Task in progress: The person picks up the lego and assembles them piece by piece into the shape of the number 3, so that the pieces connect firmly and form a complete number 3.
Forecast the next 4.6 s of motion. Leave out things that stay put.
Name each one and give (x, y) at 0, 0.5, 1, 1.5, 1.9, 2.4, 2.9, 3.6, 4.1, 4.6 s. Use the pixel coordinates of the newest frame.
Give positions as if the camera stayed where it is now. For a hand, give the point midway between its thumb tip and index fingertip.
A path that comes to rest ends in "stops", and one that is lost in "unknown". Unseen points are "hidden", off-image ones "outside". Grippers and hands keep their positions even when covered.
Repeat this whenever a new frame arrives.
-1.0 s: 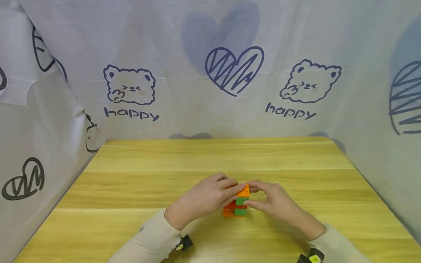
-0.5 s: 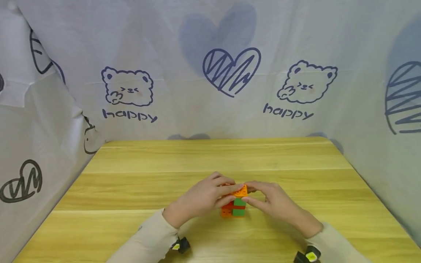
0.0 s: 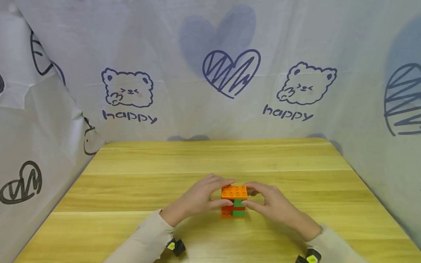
orange, green and red lego assembly: (234, 202) (234, 203) (234, 203) (233, 203) (234, 201) (234, 197) (235, 192) (233, 188) stops
left hand: (231, 189) (222, 196) (222, 200) (222, 201) (222, 200) (224, 194) (225, 188) (224, 185) stops
right hand: (238, 192) (238, 195) (238, 196) (239, 196) (238, 193) (238, 185) (238, 177) (236, 175) stops

